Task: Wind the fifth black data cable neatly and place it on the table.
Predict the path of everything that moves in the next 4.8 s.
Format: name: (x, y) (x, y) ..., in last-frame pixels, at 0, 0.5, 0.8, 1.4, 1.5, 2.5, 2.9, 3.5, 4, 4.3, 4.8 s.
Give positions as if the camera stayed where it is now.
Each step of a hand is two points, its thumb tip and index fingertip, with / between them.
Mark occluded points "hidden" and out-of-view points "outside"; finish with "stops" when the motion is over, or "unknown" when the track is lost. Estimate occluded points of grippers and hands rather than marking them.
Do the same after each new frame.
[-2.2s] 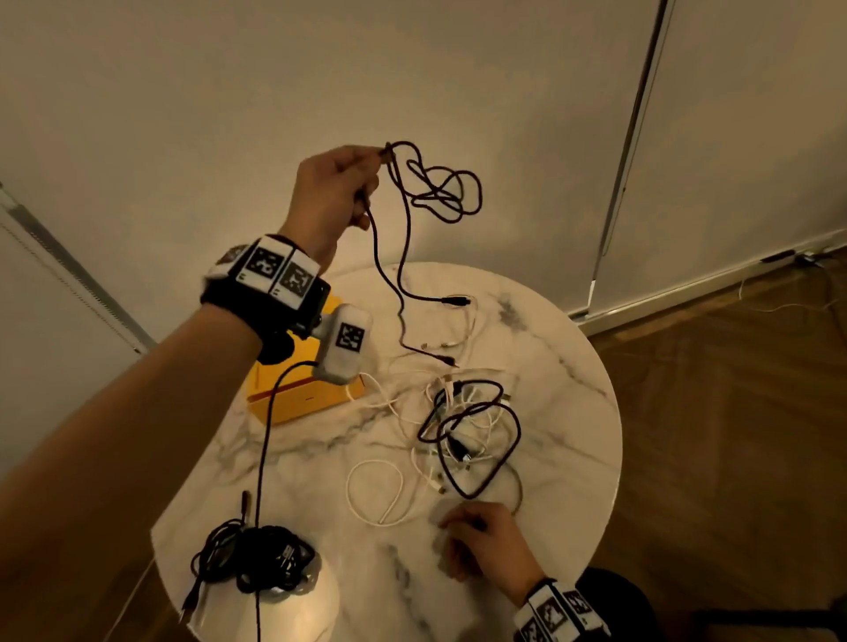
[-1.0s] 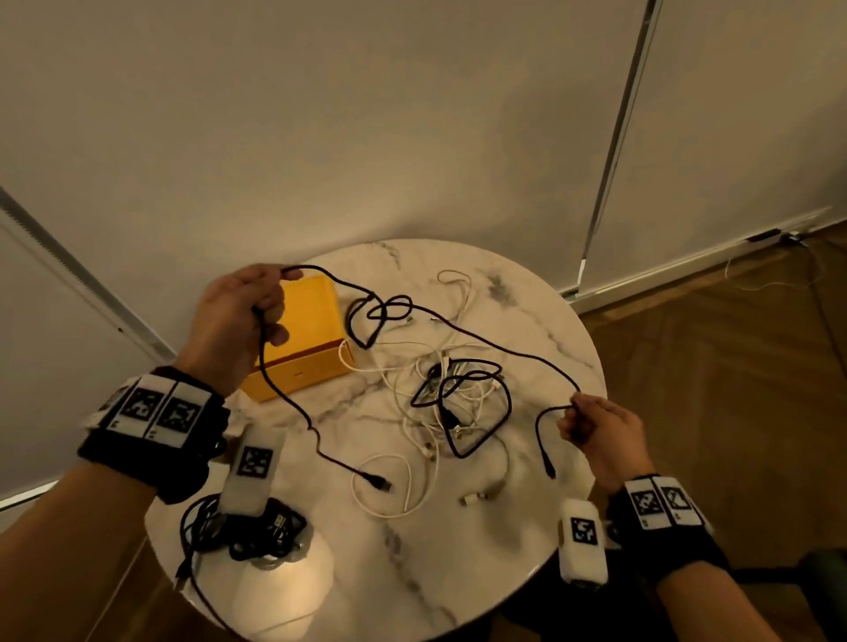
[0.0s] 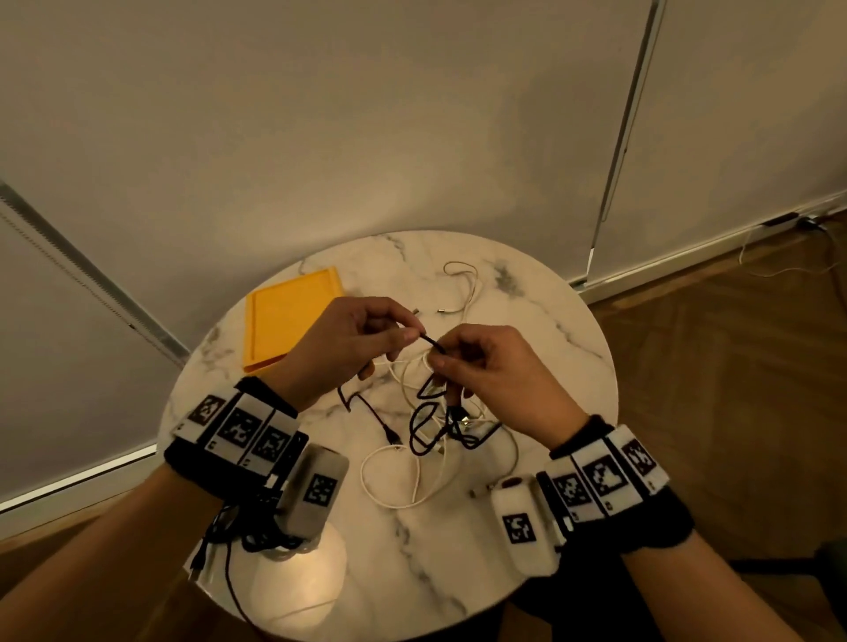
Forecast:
black USB data cable: (429, 394) (546, 310) (564, 415) (565, 436) (562, 436) (386, 486) (384, 534) (395, 536) (409, 459) (421, 460) (375, 473)
left hand: (414, 330)/(420, 333) (337, 385)/(343, 395) (325, 376)/(341, 398) (355, 402)/(379, 406) (370, 434)/(394, 425) (381, 446)/(392, 422) (400, 502)/(418, 501) (411, 494)/(433, 522) (382, 445)/(395, 458) (386, 439)/(410, 452) (375, 429)/(397, 417)
right hand: (434, 356)/(431, 356) (652, 257)/(647, 254) (585, 373)/(583, 352) (409, 412)/(404, 412) (424, 399)/(419, 400) (384, 499)/(388, 505) (406, 512)/(396, 506) (409, 487)/(424, 504) (430, 431)/(415, 452) (423, 439)/(407, 453) (402, 498)/(386, 514)

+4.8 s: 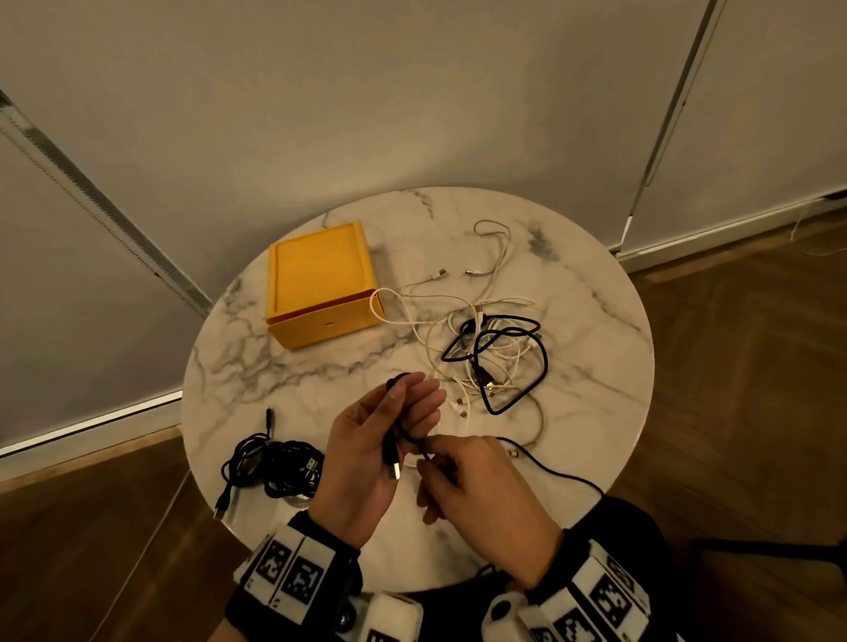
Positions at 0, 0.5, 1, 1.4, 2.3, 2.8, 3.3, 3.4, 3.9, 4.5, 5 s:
black USB data cable: (400, 432) (422, 467) (465, 490) (464, 463) (403, 436) (417, 401) (416, 390) (424, 398) (440, 452) (389, 430) (330, 404)
left hand: (402, 388)/(426, 376) (430, 424)/(448, 407) (447, 452)/(463, 503) (433, 431)/(461, 455) (405, 379)/(422, 368) (435, 412)/(446, 394) (436, 405)/(448, 393) (440, 398)/(453, 403) (429, 438)/(443, 476) (368, 415)/(344, 455) (297, 374)/(298, 413)
right hand: (426, 458)/(409, 473) (421, 487)/(429, 490) (442, 472)/(451, 470) (456, 416)/(452, 438) (404, 506)/(400, 518) (414, 488)/(430, 504) (418, 459)/(428, 481) (430, 445)/(431, 461) (452, 441)/(442, 422) (497, 444)/(489, 432) (572, 444)/(562, 439)

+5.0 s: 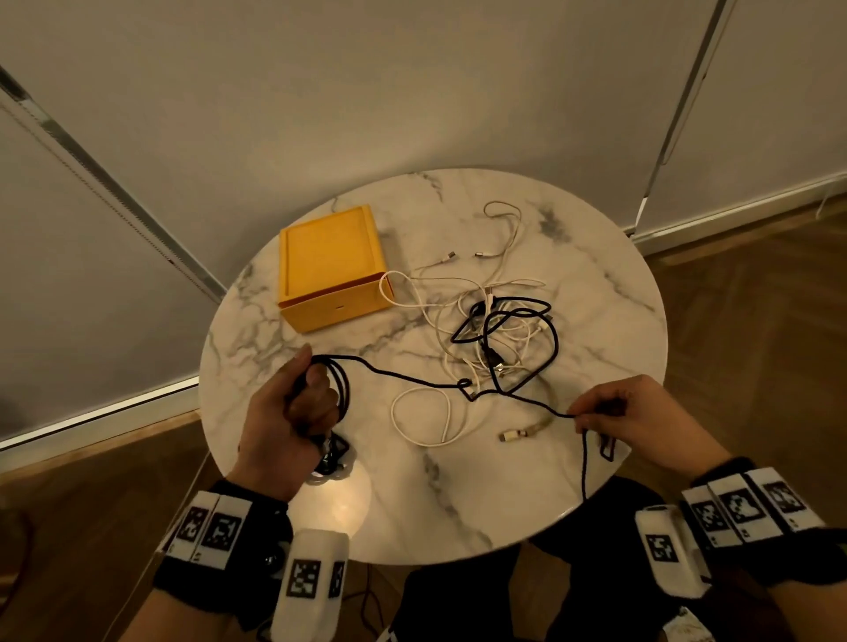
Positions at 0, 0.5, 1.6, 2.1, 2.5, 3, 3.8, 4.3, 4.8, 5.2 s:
black USB data cable: (341, 381) (427, 396) (428, 361) (431, 386) (451, 409) (442, 490) (440, 461) (407, 399) (407, 385) (433, 429)
left hand: (308, 352)/(310, 389) (404, 361)/(414, 396) (439, 369)/(451, 355) (443, 399)/(451, 392) (468, 423)/(461, 433) (447, 490)/(417, 520) (426, 437)/(426, 481) (388, 391)/(426, 402) (411, 384)/(430, 369) (441, 440)/(446, 447)
right hand: (582, 423)/(572, 417) (455, 414)/(448, 417) (442, 477)/(422, 466) (480, 456)/(438, 436) (490, 406)/(474, 401) (462, 476)/(465, 481) (465, 444)/(474, 480) (441, 465)/(427, 464) (406, 517)/(397, 494) (460, 477)/(443, 472)

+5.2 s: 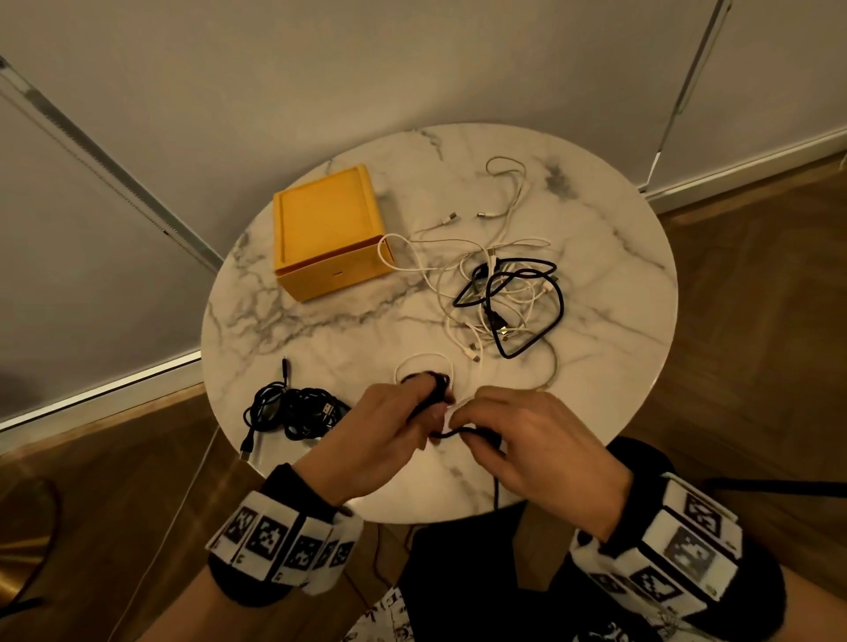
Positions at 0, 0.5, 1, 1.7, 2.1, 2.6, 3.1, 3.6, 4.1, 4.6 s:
black USB data cable: (434, 392) (418, 438) (384, 410) (441, 446) (409, 383) (405, 385) (405, 403) (455, 484) (446, 448) (447, 409)
left hand: (443, 403)/(448, 410) (451, 445)/(421, 471) (411, 415)/(391, 442) (440, 428)/(417, 472) (414, 387)/(448, 372) (414, 398)/(438, 360) (418, 430)/(443, 390) (462, 471)/(477, 501) (449, 418)/(464, 449) (440, 361)/(448, 395)
right hand: (462, 438)/(445, 434) (470, 446)/(467, 441) (489, 443)/(484, 434) (512, 358)/(494, 364) (448, 441)/(485, 478) (414, 479)/(451, 509) (420, 534)/(466, 542) (460, 487)/(470, 497) (458, 407)/(450, 438) (453, 369)/(437, 385)

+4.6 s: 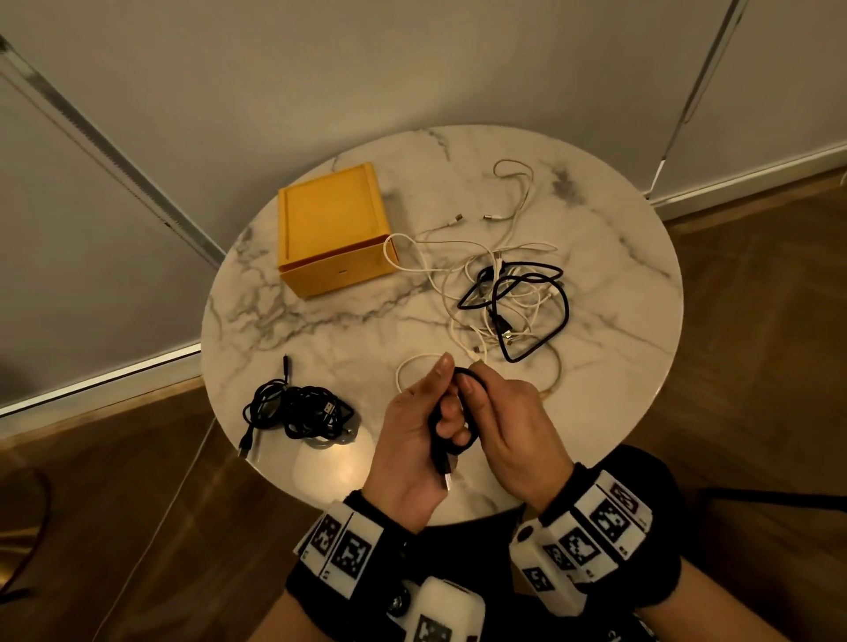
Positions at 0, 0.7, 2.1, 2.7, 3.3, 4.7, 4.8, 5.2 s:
black USB data cable: (455, 413) (464, 411) (425, 349) (453, 435) (451, 431) (435, 448) (436, 453) (418, 462)
left hand: (449, 364)/(456, 399) (458, 370)/(478, 387) (436, 344)/(450, 331) (467, 387)/(475, 427) (460, 390)/(488, 438) (440, 409)/(462, 439) (440, 408)/(468, 453) (435, 412)/(450, 467)
right hand: (462, 374)/(444, 389) (473, 362)/(450, 404) (436, 440)/(453, 455) (458, 422)/(452, 439) (460, 398)/(469, 396) (443, 425)/(454, 448) (445, 419)/(458, 432) (438, 425)/(437, 437)

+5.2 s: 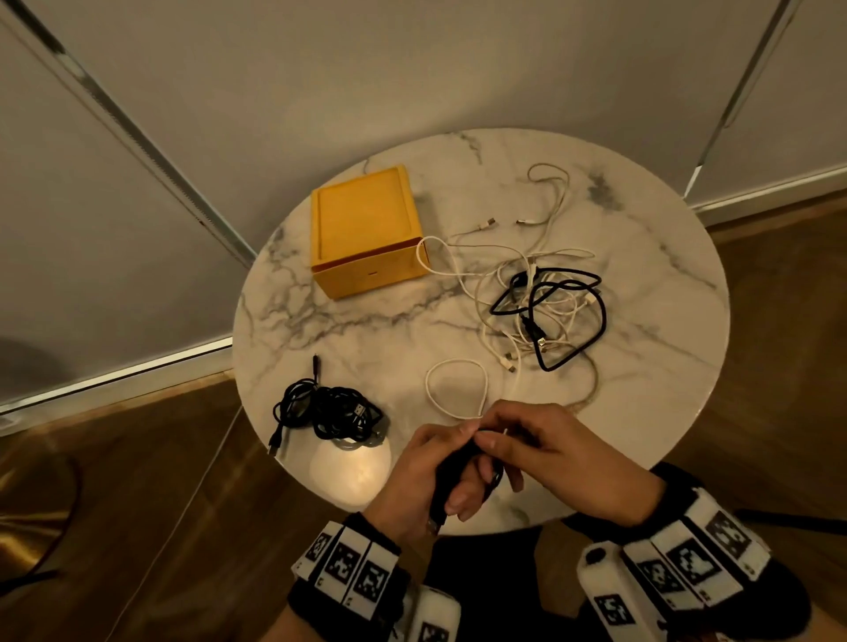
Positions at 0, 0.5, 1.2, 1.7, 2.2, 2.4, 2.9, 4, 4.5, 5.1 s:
black USB data cable: (457, 470) (487, 466) (472, 464) (484, 473) (486, 467) (479, 465) (480, 452) (472, 456) (307, 366) (347, 359)
left hand: (475, 420)/(489, 477) (483, 403)/(491, 453) (469, 408)/(458, 435) (488, 412)/(486, 438) (485, 409)/(479, 436) (477, 406)/(476, 423) (482, 385)/(472, 421) (464, 437)/(472, 414) (298, 358)/(300, 343) (349, 347)/(351, 339)
right hand: (478, 433)/(475, 445) (487, 413)/(484, 449) (499, 479)/(501, 475) (514, 434)/(513, 438) (502, 449)/(493, 439) (493, 445)/(479, 446) (466, 442)/(460, 450) (485, 451)/(466, 425) (482, 446)/(475, 451) (493, 454)/(487, 462)

